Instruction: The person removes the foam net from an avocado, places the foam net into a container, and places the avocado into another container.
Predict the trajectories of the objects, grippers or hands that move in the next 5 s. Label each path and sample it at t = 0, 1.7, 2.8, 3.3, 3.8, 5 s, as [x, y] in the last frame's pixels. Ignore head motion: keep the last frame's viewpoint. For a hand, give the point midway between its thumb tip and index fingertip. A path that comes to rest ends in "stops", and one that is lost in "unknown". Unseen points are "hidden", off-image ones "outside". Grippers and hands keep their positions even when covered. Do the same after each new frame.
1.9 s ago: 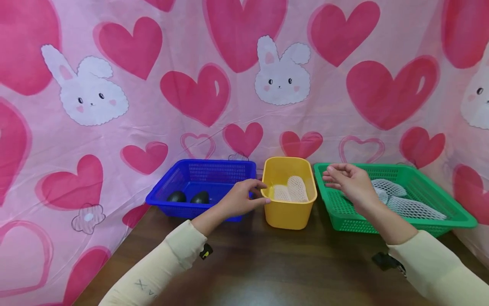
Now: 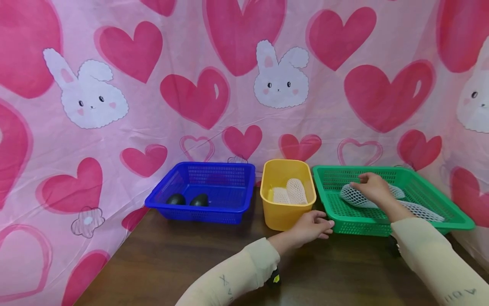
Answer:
dark green avocado: [356, 195] [355, 195] hidden [353, 196] [352, 194] [353, 175]
white foam net: [359, 196] [357, 195] hidden [353, 195] [351, 194] [347, 173]

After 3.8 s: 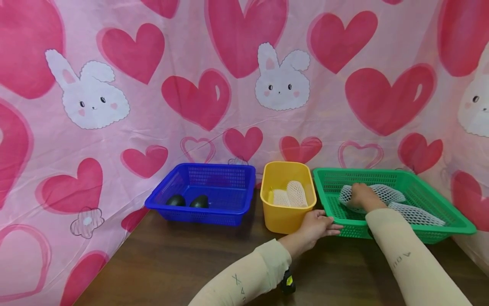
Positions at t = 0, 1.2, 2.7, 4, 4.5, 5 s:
dark green avocado: [353, 197] [354, 177] [316, 215] [290, 246] [285, 250] [285, 250]
white foam net: [352, 197] [351, 176] [312, 215] [288, 246] [284, 250] [284, 250]
left hand: [335, 217] [332, 223] [287, 227] [270, 245] stops
right hand: [353, 199] [352, 181] [311, 218] [287, 250] [282, 254] [282, 252]

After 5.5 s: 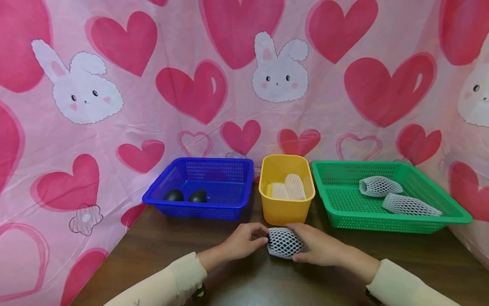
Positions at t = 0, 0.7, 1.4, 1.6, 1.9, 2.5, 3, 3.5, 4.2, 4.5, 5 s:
dark green avocado: [285, 243] [286, 241] [286, 240] [285, 240] [284, 239] [282, 239] [280, 239] [276, 238] [270, 237] [267, 234] [262, 232]
white foam net: [285, 243] [288, 241] [290, 240] [290, 240] [290, 240] [290, 240] [291, 241] [293, 241] [299, 239] [305, 234] [310, 226]
left hand: [269, 240] [271, 237] [277, 236] [278, 238] [279, 239] [280, 241] [278, 240] [274, 240] [271, 238] [268, 235] [262, 234]
right hand: [289, 244] [295, 244] [294, 245] [293, 245] [294, 244] [294, 245] [297, 247] [300, 246] [309, 244] [314, 237] [319, 231]

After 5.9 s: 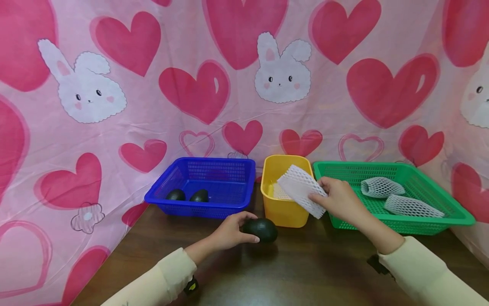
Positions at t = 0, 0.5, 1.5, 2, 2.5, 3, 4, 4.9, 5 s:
dark green avocado: [260, 229] [258, 229] [256, 230] [255, 230] [255, 230] [255, 230] [250, 223] [235, 197] [232, 194]
white foam net: [303, 190] [294, 173] [281, 176] [278, 179] [278, 181] stops
left hand: [259, 232] [258, 232] [255, 231] [254, 231] [254, 232] [253, 232] [249, 225] [232, 199] [229, 195]
right hand: [313, 196] [303, 178] [286, 180] [281, 180] [278, 183] [276, 187] [284, 176] [274, 178] [270, 181]

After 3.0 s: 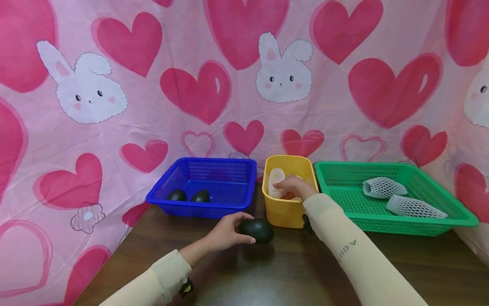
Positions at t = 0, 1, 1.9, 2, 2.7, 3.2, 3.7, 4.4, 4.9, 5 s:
dark green avocado: [256, 230] [251, 224] [237, 198] [234, 195] [221, 182] [222, 180] [222, 181] [222, 185] [222, 189] [223, 189]
left hand: [255, 232] [250, 225] [233, 199] [230, 196] [218, 182] [220, 181] [220, 181] [221, 187] stops
right hand: [278, 188] [285, 177] [275, 178] [271, 182] [246, 215] [245, 209] [243, 204] stops

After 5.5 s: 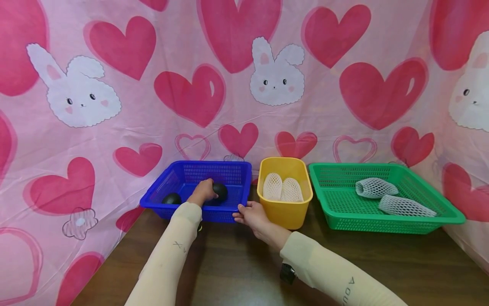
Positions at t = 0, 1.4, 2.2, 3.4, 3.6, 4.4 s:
left hand: [214, 192] [214, 190] [222, 182] [257, 192] [266, 196] [312, 215]
right hand: [240, 207] [239, 207] [247, 210] [318, 182] [330, 180] [368, 176]

